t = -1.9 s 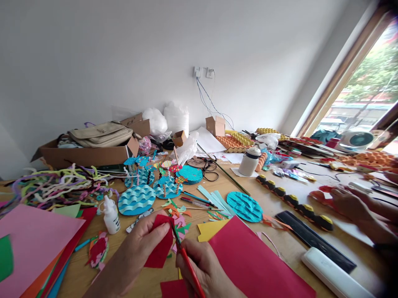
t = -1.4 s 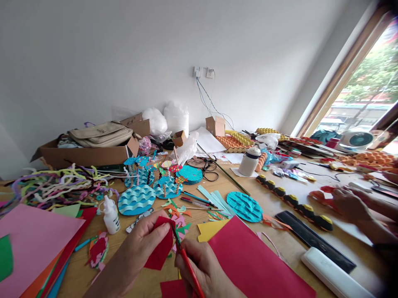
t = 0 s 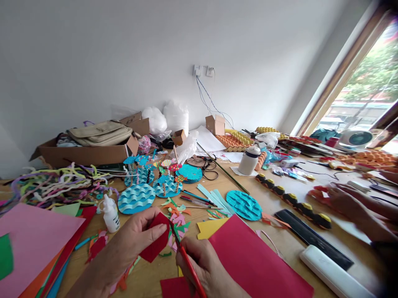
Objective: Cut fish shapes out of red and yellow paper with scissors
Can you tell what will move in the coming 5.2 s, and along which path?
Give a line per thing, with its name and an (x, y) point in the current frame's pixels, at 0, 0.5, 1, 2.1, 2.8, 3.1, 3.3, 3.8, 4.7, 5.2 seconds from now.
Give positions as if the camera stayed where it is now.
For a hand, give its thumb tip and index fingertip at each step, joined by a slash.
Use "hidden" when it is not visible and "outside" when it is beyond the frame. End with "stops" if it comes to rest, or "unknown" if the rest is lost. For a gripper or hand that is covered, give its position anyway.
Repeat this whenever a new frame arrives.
small red paper piece: (156, 238) (148, 227) (160, 217) (139, 215) (144, 218) (145, 218) stops
red-handled scissors: (184, 252) (202, 229) (192, 197) (169, 251) (172, 248) (173, 248) (173, 249) (174, 248) (176, 249) (178, 249)
left hand: (173, 223)/(166, 229) (160, 222)/(156, 214) (161, 207)/(156, 200) (158, 208)/(157, 211) (161, 210)/(158, 210) (162, 210)/(159, 213) (162, 210)/(161, 213) (162, 211)/(158, 212) (168, 212)/(167, 215) (170, 212)/(170, 216)
right hand: (173, 250)/(188, 267) (188, 235)/(195, 240) (176, 206)/(183, 200) (161, 255)/(172, 270) (162, 244)/(175, 263) (164, 246)/(177, 261) (164, 247)/(177, 262) (166, 248)/(177, 262) (168, 244)/(177, 266) (170, 244)/(178, 266)

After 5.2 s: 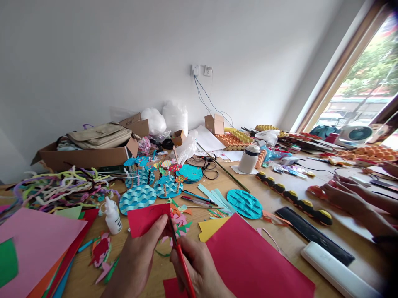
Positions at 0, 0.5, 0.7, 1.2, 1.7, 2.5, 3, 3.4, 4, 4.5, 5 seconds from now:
small red paper piece: (149, 220) (149, 220) (148, 219) (145, 218) (149, 217) (153, 222) (158, 221) (152, 231) (154, 238) (155, 243) (155, 244)
red-handled scissors: (179, 249) (179, 250) (180, 251) (180, 254) (181, 251) (183, 250) (187, 248) (181, 254) stops
left hand: (170, 213)/(171, 217) (163, 216)/(165, 217) (165, 214)/(168, 216) (167, 218)/(170, 221) (167, 214)/(166, 222) (169, 215)/(170, 213) (159, 219)/(162, 209) (160, 224)/(165, 224) (167, 222)/(163, 231) (170, 221)/(167, 232) (170, 221)/(167, 231)
right hand: (172, 245)/(180, 266) (169, 248)/(184, 264) (171, 250)/(184, 265) (173, 253)/(186, 266) (172, 248)/(185, 265) (174, 244)/(180, 263) (178, 242)/(183, 262) (171, 251)/(181, 272) (168, 253)/(177, 272) (169, 249)/(178, 271) (173, 254)/(183, 269)

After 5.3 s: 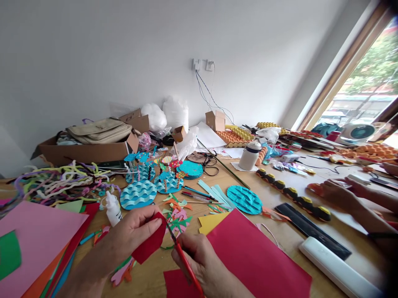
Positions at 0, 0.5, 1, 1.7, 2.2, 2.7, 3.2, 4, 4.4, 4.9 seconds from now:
small red paper piece: (150, 240) (175, 205) (157, 216) (155, 216) (155, 217) (154, 214) stops
red-handled scissors: (180, 251) (198, 230) (184, 238) (184, 242) stops
left hand: (168, 219)/(161, 230) (172, 205)/(171, 201) (173, 214)/(170, 210) (171, 213)/(173, 216) (172, 213)/(171, 212) (169, 210)/(169, 212) (166, 212)/(166, 216) (167, 218)/(168, 218) (171, 217)/(171, 218) (167, 211)/(167, 212)
right hand: (172, 251)/(185, 262) (192, 220)/(186, 239) (177, 232)/(176, 252) (175, 236)/(177, 256) (177, 236)/(179, 255) (171, 239)/(183, 257) (169, 242)/(182, 258) (170, 242)/(180, 261) (171, 240)/(183, 260) (170, 243)/(183, 258)

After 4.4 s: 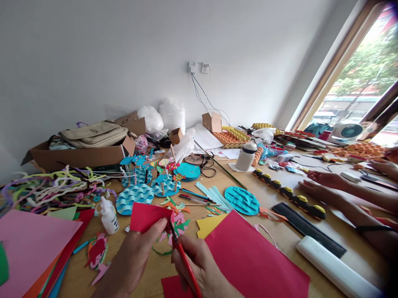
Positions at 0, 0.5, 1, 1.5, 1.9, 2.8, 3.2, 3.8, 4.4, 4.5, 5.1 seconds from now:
left hand: (167, 222)/(167, 223) (164, 216)/(163, 217) (163, 222)/(165, 221) (164, 217)/(166, 219) (164, 218)/(166, 216) (161, 223)/(162, 227) (160, 220)/(161, 230) (160, 219)/(162, 230) (160, 217)/(159, 227) (161, 219)/(160, 230) (162, 217)/(161, 232)
right hand: (167, 246)/(181, 266) (166, 249)/(180, 264) (169, 247)/(180, 265) (167, 249)/(180, 267) (169, 250)/(181, 268) (171, 254)/(183, 267) (171, 255)/(182, 269) (169, 253)/(181, 267) (166, 252)/(182, 268) stops

